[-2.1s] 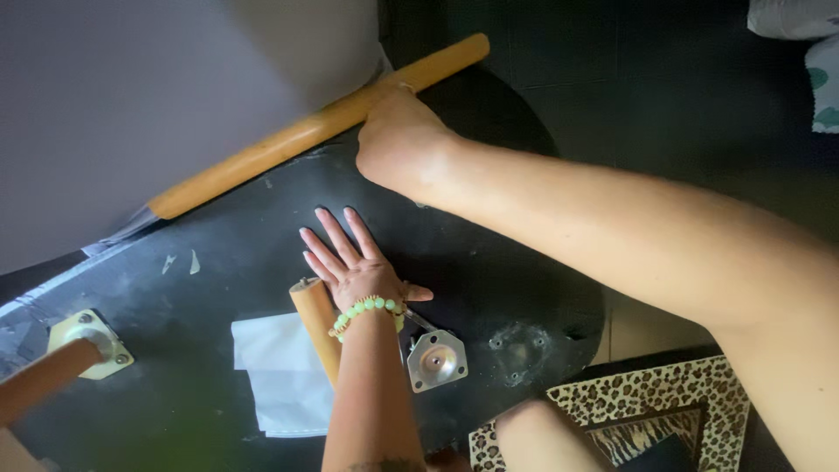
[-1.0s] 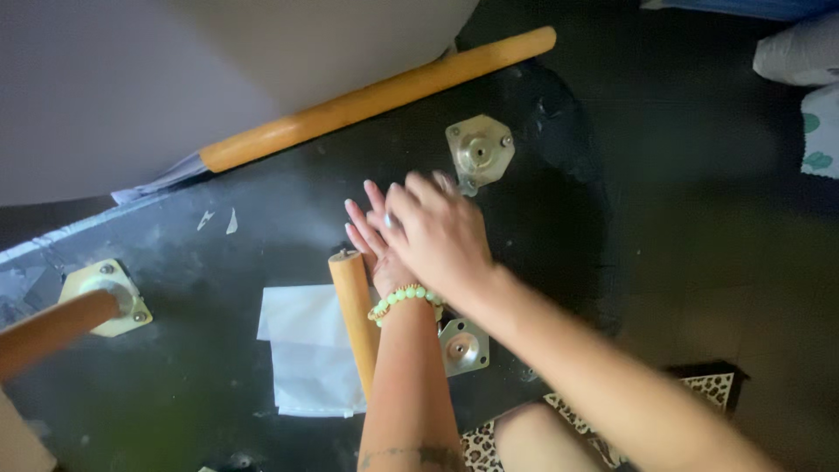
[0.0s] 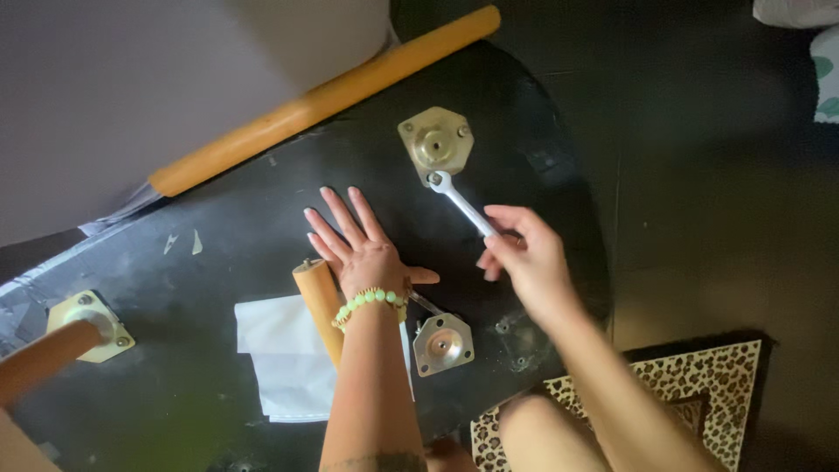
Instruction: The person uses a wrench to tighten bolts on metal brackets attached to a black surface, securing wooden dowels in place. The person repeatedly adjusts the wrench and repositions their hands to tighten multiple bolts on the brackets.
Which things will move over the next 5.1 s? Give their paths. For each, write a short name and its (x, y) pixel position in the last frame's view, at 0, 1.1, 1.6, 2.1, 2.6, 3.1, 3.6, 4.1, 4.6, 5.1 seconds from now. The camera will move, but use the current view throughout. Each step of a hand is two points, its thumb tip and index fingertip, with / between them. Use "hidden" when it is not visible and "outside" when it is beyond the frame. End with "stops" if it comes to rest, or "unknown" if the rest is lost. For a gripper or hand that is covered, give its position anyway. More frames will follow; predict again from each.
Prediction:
silver combination wrench: (472, 214) hidden (418, 214) (467, 226) (487, 174) (453, 180) (417, 187) (377, 194) (421, 231) (441, 236)
left hand: (438, 281)/(347, 193) (434, 290)/(359, 200) (388, 247)/(354, 201) (437, 290)/(347, 197) (438, 292)/(346, 203) (436, 293)/(345, 204) (431, 291)/(343, 200) (410, 267)/(355, 199) (408, 248)/(341, 191) (422, 282)/(340, 193)
right hand: (490, 241)/(487, 217) (334, 154)/(338, 145) (388, 259)/(379, 236) (480, 265)/(470, 253) (508, 172)/(506, 161) (436, 127)/(431, 119) (405, 133)/(403, 124) (335, 225)/(322, 203) (423, 272)/(416, 223) (433, 279)/(420, 272)

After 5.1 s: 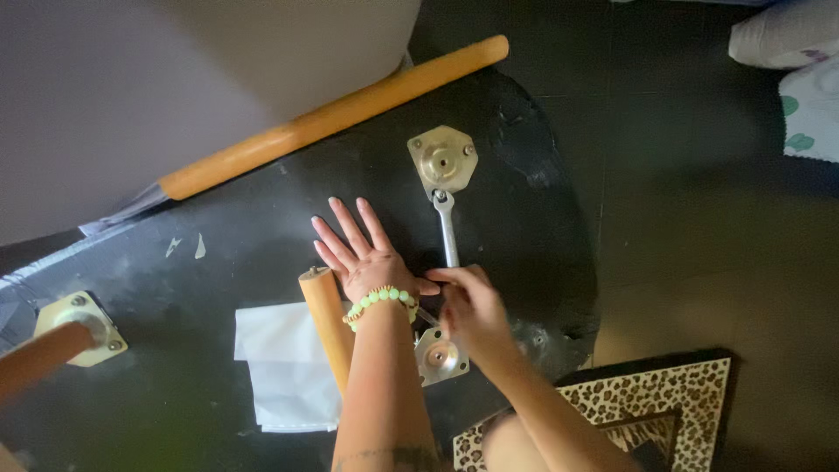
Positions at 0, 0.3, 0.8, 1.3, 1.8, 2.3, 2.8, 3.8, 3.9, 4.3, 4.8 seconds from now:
silver combination wrench: (450, 246) (494, 220) (468, 151) (432, 183) (393, 218) (445, 249) (494, 208) hidden hidden hidden hidden
left hand: (430, 291)/(355, 203) (441, 297)/(356, 205) (440, 301)/(355, 208) (435, 300)/(355, 206) (411, 271)/(379, 224) (411, 285)/(358, 209) (440, 295)/(357, 205) (437, 298)/(352, 208) (438, 298)/(353, 208) (431, 298)/(350, 203) (432, 292)/(352, 197)
right hand: (442, 287)/(430, 281) (521, 236)/(516, 220) (482, 135)/(483, 126) (368, 140)/(376, 124) (333, 253)/(337, 224) (446, 313)/(423, 293) (514, 217)/(507, 204) (421, 157)/(425, 152) (419, 167)/(423, 158) (448, 190)/(454, 186) (418, 221)/(422, 207)

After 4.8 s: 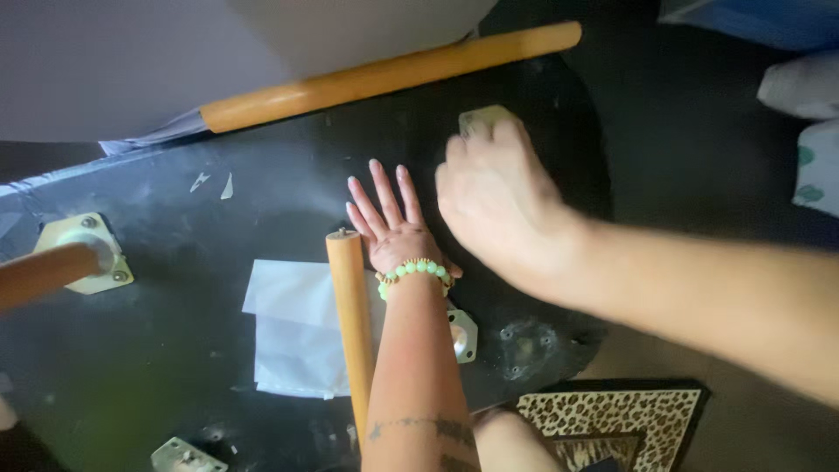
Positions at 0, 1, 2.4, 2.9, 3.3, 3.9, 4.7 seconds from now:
silver combination wrench: hidden (522, 220) (534, 189) (517, 187) (512, 178) (534, 175) (522, 202)
right hand: (481, 197)/(488, 183) (539, 237)/(535, 223) (557, 207)/(539, 187) (538, 207)/(518, 182) (531, 187)/(514, 176) (557, 180)/(541, 176) (535, 211)/(527, 191)

